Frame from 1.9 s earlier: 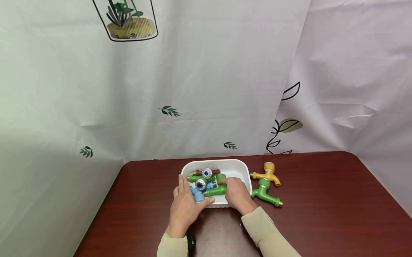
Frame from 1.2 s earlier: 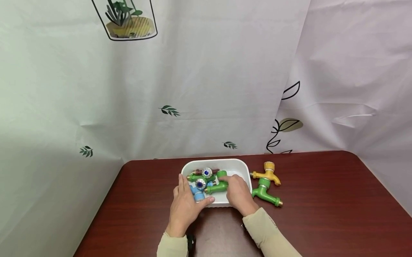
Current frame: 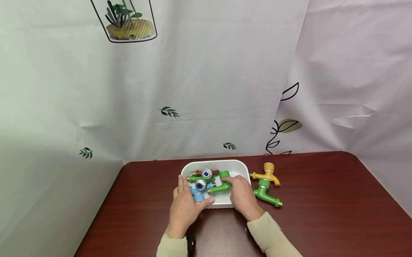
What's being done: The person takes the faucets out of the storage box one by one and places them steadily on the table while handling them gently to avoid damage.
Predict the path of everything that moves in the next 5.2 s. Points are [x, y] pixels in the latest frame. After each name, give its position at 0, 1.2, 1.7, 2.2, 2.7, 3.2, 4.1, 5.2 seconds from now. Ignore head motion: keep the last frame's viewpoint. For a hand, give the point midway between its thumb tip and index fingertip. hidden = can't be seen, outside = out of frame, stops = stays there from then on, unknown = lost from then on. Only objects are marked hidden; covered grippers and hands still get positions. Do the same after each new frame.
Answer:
green faucet: [225, 186] [229, 184] [233, 183] [240, 182] [250, 180] [260, 178] [282, 174] [299, 177]
right hand: [226, 187] [229, 184] [235, 183] [243, 182] [252, 180] [264, 177] [287, 175] [306, 177]

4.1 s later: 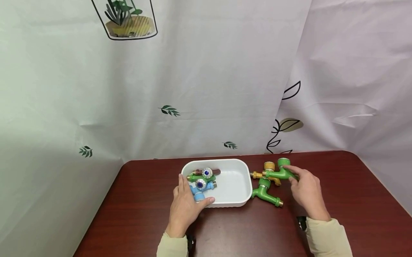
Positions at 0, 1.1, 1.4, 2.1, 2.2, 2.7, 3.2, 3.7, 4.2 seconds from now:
green faucet: [283, 173] [299, 176] [301, 178] [300, 181] stops
right hand: [288, 174] [307, 176] [309, 178] [308, 181] [308, 181] [307, 181] [308, 177] [301, 172] [282, 173]

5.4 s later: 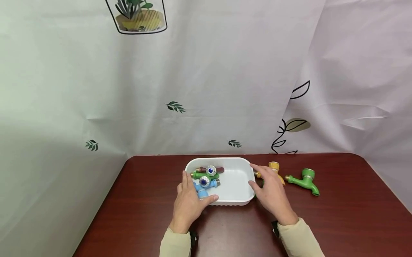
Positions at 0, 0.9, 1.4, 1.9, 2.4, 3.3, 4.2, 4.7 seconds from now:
brown faucet: [211, 171] [211, 171] [211, 171] [211, 171] [205, 170] [214, 172] [220, 172] [222, 171]
right hand: [249, 175] [225, 173] [214, 175] [207, 176] [207, 177] [212, 179] [217, 175] [219, 174]

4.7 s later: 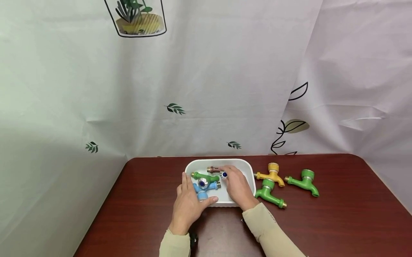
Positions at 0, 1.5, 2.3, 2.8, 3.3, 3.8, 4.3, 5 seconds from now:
brown faucet: [222, 172] [229, 169] [237, 170] [246, 171] [254, 173] [264, 176] [275, 180] [292, 187]
right hand: [219, 175] [225, 175] [234, 178] [243, 180] [252, 183] [264, 186] [275, 191] [294, 199]

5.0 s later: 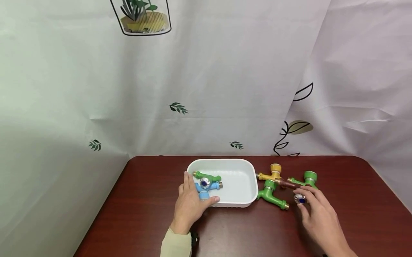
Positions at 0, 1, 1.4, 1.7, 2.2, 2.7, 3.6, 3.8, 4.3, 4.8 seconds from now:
brown faucet: [297, 189] [303, 202] stops
right hand: [297, 201] [302, 213] [302, 215] [301, 218] [300, 219] [300, 220] [286, 203] [280, 201] [266, 197] [257, 194]

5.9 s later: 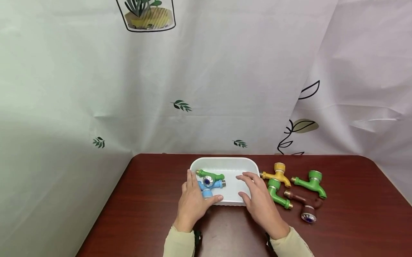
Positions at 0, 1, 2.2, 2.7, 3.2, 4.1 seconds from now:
right hand: [236, 188] [218, 183] [206, 187] [203, 188] [210, 184] [214, 183]

